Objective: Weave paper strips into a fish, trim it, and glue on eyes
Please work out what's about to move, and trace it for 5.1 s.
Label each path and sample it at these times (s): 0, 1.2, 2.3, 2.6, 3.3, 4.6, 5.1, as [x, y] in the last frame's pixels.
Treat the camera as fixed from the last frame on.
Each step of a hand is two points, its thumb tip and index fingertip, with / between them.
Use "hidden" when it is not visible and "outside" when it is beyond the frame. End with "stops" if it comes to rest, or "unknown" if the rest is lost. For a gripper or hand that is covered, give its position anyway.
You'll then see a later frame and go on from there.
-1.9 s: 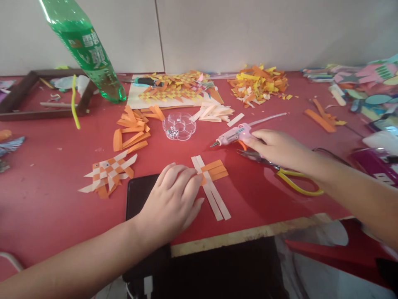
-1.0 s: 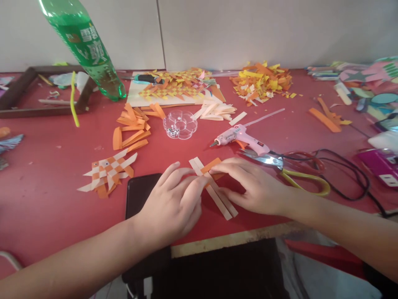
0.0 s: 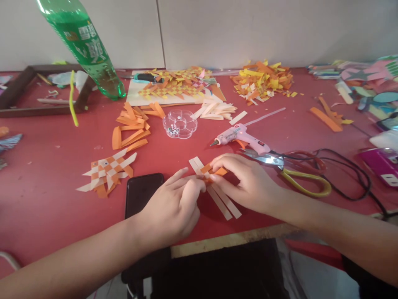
left hand: [189, 200]/[207, 190] [203, 205]/[211, 193] [208, 210]/[217, 184] [209, 212]/[215, 185] [212, 214]/[215, 181] [212, 213]/[213, 189] [217, 229]/[223, 212]
right hand: [216, 175]/[216, 176] [220, 169]/[225, 174] [218, 171]/[226, 177] [218, 171]/[227, 176] [226, 171]/[223, 165] [232, 147]/[222, 148] unknown

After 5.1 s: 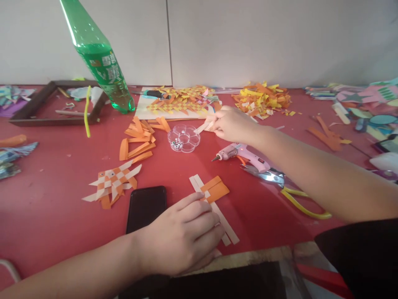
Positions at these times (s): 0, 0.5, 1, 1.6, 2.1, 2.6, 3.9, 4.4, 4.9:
orange and cream paper weave: [208, 194] [208, 195] [204, 194] [193, 166] [204, 171] [205, 175] [205, 178] [209, 184] [207, 182]
cream paper strip: hidden [228, 122] [228, 188] [233, 180] [235, 182] [235, 183] [232, 189] [230, 193] [231, 193]
left hand: [218, 249]/[223, 230] [205, 210]/[209, 191] [203, 199]/[204, 179] [194, 166]/[180, 144] [210, 175]/[196, 152] [208, 176]/[196, 156] [210, 184]/[196, 159] [212, 193]/[201, 159] [208, 191]/[203, 168]

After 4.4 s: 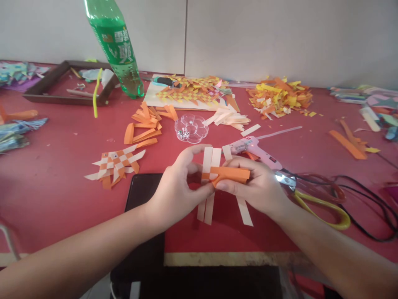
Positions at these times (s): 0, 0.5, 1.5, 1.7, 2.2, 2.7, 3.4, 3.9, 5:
orange and cream paper weave: [215, 176] [213, 173] [216, 171] [217, 171] [214, 172] [216, 173] [204, 179] [202, 179] [204, 185]
cream paper strip: [237, 187] [238, 187] [241, 189] [241, 192] [240, 194] [242, 193] [224, 192] [218, 199] [219, 200]
left hand: [216, 185]/[208, 149] [212, 183]/[210, 157] [215, 168]/[204, 147] [213, 167]/[202, 145] [220, 179]/[204, 149] [220, 174]/[209, 153] [193, 173]/[203, 151] [196, 189]/[198, 187] [205, 204]/[208, 191]
right hand: [215, 180]/[224, 180] [218, 186]/[220, 175] [220, 178]/[217, 170] [218, 178]/[215, 167] [218, 180]/[214, 173] [221, 177]/[214, 167] [219, 181]/[221, 159] [212, 186]/[219, 192] [218, 191]/[208, 184]

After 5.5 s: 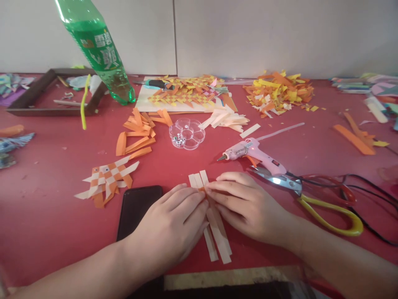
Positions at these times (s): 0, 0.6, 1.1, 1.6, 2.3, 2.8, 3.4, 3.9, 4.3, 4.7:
left hand: [206, 217]/[210, 205] [205, 216]/[210, 206] [205, 218]/[208, 209] [205, 216]/[211, 206] [199, 215]/[206, 206] [202, 215]/[210, 203] [203, 216]/[206, 213] stops
right hand: [218, 203]/[205, 194] [218, 202]/[205, 196] [220, 202]/[210, 198] [222, 203]/[212, 190] [223, 204]/[210, 190] [224, 203]/[211, 189] [224, 206]/[211, 191] [264, 157]/[262, 148] [267, 151]/[256, 148] [263, 154]/[257, 152]

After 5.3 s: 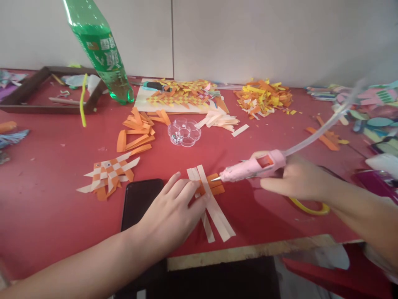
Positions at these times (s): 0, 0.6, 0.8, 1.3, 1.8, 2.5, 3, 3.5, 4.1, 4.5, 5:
pink hot glue gun: [256, 166] [244, 176] [243, 176] [241, 174] [239, 173] [242, 139] [236, 144] stops
right hand: [264, 178]/[258, 176] [253, 178]/[258, 182] [252, 176]/[260, 181] [252, 176]/[259, 177] [252, 174]/[258, 177] [243, 151]/[256, 153] [229, 174]/[221, 172] [214, 196]/[201, 182] [217, 195]/[204, 175] [218, 188]/[207, 190] [215, 189]/[199, 186]

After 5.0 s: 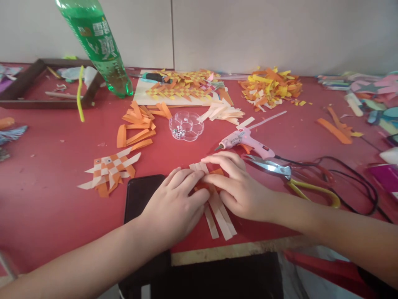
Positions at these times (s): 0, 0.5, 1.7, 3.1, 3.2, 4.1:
right hand: [219, 185]/[203, 182] [217, 186]/[218, 182] [220, 176]/[221, 173] [217, 185]/[201, 182] [217, 185]/[201, 183] [220, 182]/[206, 186]

